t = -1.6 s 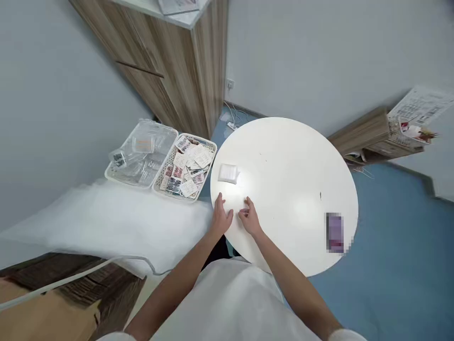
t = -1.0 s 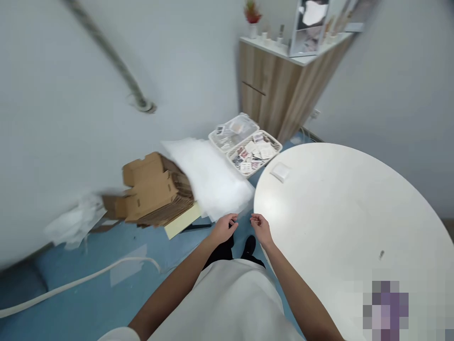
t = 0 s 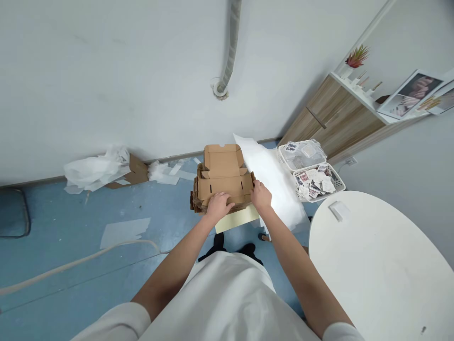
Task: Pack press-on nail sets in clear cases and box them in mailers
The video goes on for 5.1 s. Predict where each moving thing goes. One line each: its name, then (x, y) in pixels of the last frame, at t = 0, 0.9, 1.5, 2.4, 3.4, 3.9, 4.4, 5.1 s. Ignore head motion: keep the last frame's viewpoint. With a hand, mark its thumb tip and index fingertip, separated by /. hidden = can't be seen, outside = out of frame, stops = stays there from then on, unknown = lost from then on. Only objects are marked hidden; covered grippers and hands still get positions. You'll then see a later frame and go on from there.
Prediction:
brown cardboard mailer box: (224, 180) (234, 176) (263, 196) (377, 302) (365, 291) (361, 286) (351, 274) (355, 278)
left hand: (233, 204)/(231, 199) (232, 203)/(235, 203) (235, 198)/(225, 184) (354, 276)/(356, 270) (348, 290)/(358, 278) (341, 285)/(346, 289) (340, 279)/(343, 286) (343, 288)/(370, 281)
right hand: (253, 192)/(252, 186) (259, 189)/(266, 176) (296, 212)/(302, 197) outside outside (393, 321)/(392, 314) (386, 300)/(388, 290) (377, 311)/(388, 300)

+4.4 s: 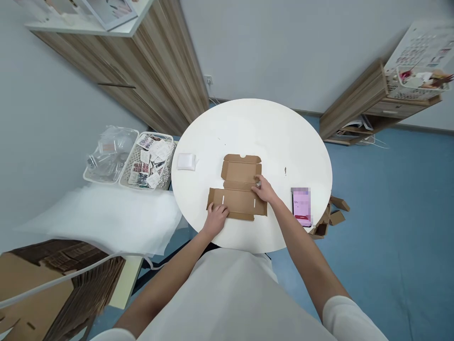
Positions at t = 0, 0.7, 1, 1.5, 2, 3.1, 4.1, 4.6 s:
brown cardboard mailer box: (239, 190) (237, 194) (230, 196) (226, 198) (226, 199) (227, 199) (236, 198) (236, 197)
left hand: (222, 215)/(231, 213) (228, 218)/(235, 192) (219, 219)/(228, 194) (200, 213)/(191, 197) (204, 208)/(203, 200) (210, 207)/(209, 198) (221, 223)/(224, 189) (226, 226)/(226, 192)
right hand: (254, 188)/(254, 178) (252, 205)/(253, 189) (235, 225)/(237, 198) (232, 223)/(235, 200) (230, 226)/(234, 201) (228, 229)/(233, 202) (255, 224)/(259, 204) (247, 216)/(253, 200)

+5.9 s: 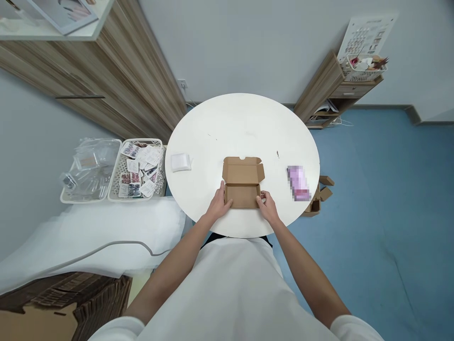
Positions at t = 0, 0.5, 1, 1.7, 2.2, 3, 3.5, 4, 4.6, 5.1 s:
brown cardboard mailer box: (243, 185) (245, 183) (245, 181) (245, 181) (245, 181) (245, 181) (245, 181) (247, 177) (246, 181) (246, 184)
white foam-wrapped nail case: (181, 162) (181, 162) (181, 162) (178, 162) (193, 167) (248, 198) (253, 193) stops
left hand: (232, 201)/(222, 182) (234, 198)/(227, 187) (223, 191)/(218, 185) (177, 167)/(174, 163) (191, 172)/(192, 169) (237, 202)/(239, 197) (228, 183)/(223, 180) (224, 166)/(230, 169) (231, 179)/(227, 170) (225, 184)/(228, 179)
right hand: (259, 198)/(260, 194) (261, 196)/(262, 191) (266, 190)/(270, 182) (190, 165)/(195, 161) (205, 173)/(209, 167) (253, 201)/(249, 198) (268, 180)/(268, 178) (271, 163)/(261, 167) (265, 177)/(262, 168) (269, 185)/(263, 175)

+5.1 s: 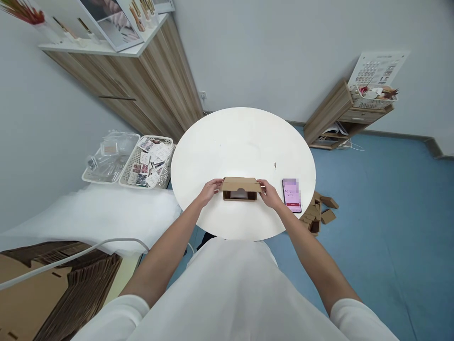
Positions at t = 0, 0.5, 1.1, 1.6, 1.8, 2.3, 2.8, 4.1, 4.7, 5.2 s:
left hand: (219, 185)/(224, 180) (227, 197)/(222, 187) (225, 202)/(224, 189) (230, 196)/(226, 180) (231, 193)/(226, 178) (230, 187)/(226, 180) (230, 187)/(225, 175) (230, 189)/(229, 180) (230, 185)/(228, 178) (228, 185)/(227, 178)
right hand: (260, 192)/(256, 182) (262, 199)/(256, 191) (254, 204)/(255, 192) (255, 189)/(255, 181) (256, 183)/(254, 182) unknown

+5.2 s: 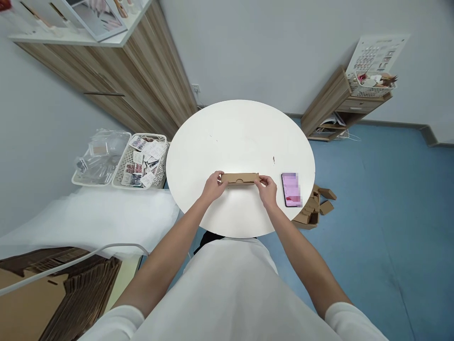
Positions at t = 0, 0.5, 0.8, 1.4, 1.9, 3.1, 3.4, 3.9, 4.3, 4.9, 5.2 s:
brown cardboard mailer box: (240, 178) (238, 176) (238, 176) (239, 179) (239, 190) (230, 197) (230, 198) (242, 193) (330, 195) (352, 197) (352, 197)
left hand: (227, 182)/(225, 175) (228, 181)/(225, 175) (226, 180)/(224, 175) (224, 189)/(224, 182) (231, 196)/(222, 185) (223, 205)/(214, 189) (221, 203)/(216, 190) (233, 203)/(222, 191) (317, 208)/(307, 188) (345, 218)/(334, 206) (309, 209)/(303, 205)
right hand: (257, 180)/(260, 177) (255, 178)/(257, 174) (256, 176)/(258, 176) (254, 191)/(255, 187) (252, 199)/(258, 186) (245, 206)/(249, 196) (245, 207)/(249, 198) (259, 204)/(261, 194) (345, 215)/(345, 209) (352, 216)/(352, 209) (332, 204)/(326, 198)

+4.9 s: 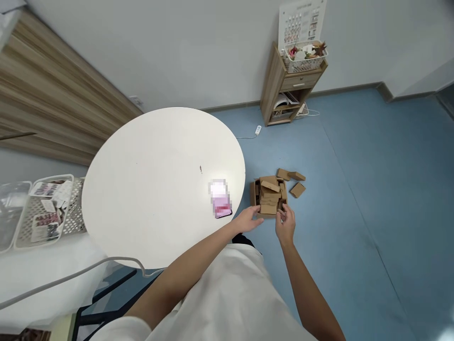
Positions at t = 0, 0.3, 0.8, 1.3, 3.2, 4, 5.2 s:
press-on nail set card: hidden hidden hidden hidden (59, 200) (50, 220) (136, 235)
left hand: (265, 221)/(263, 207) (223, 223)/(224, 217) (179, 234)/(183, 227) (134, 245)/(140, 237) (61, 208)/(62, 199) (45, 232)/(47, 220) (125, 244)/(133, 236)
right hand: (280, 213)/(284, 204) (251, 209)/(249, 202) (212, 216)/(218, 205) (155, 238)/(159, 225) (69, 202)/(67, 195) (59, 217)/(57, 212) (139, 225)/(145, 222)

